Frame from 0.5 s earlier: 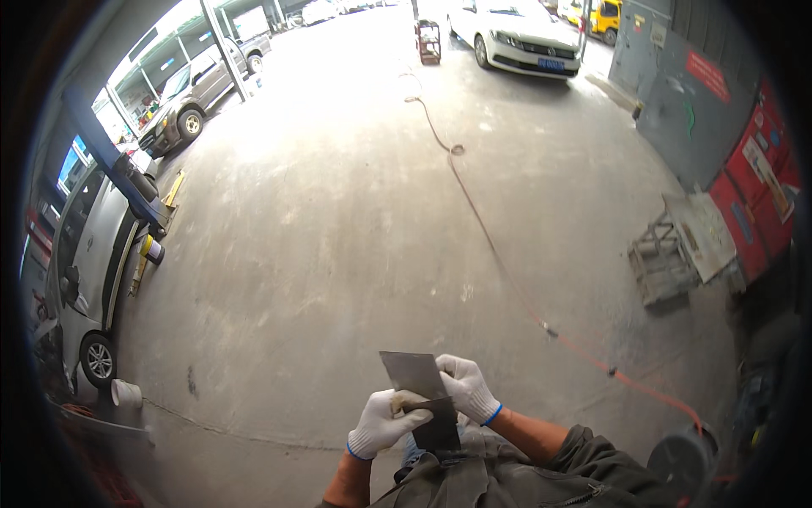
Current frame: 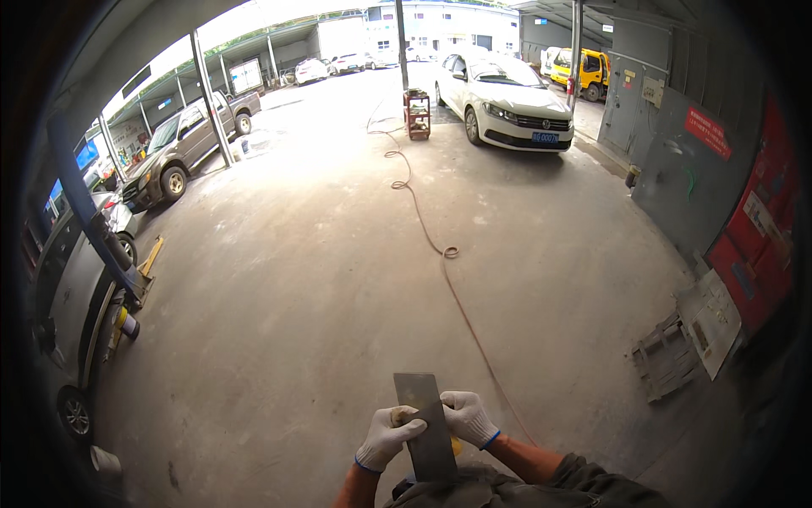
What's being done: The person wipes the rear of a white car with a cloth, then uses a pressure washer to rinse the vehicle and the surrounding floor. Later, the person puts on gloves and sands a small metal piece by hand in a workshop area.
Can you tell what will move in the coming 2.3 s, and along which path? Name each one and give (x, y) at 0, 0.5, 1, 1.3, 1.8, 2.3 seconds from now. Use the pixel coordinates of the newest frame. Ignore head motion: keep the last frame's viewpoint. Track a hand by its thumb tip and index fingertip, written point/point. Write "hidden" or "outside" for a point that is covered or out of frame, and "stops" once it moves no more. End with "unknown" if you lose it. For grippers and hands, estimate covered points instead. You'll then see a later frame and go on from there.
flat metal putty scrapers: (425, 425) (421, 259) (402, 172) (395, 149) (394, 127) (386, 111)
yellow plastic spreader: (455, 444) (441, 273) (412, 183) (405, 155) (406, 140) (394, 117)
left hand: (425, 423)/(426, 420) (419, 247)/(422, 252) (395, 166)/(403, 172) (395, 142)/(400, 148) (393, 125)/(394, 128) (384, 111)/(384, 112)
right hand: (436, 402)/(437, 414) (427, 247)/(426, 257) (410, 173)/(413, 178) (406, 148)/(408, 151) (405, 131)/(404, 134) (394, 114)/(393, 120)

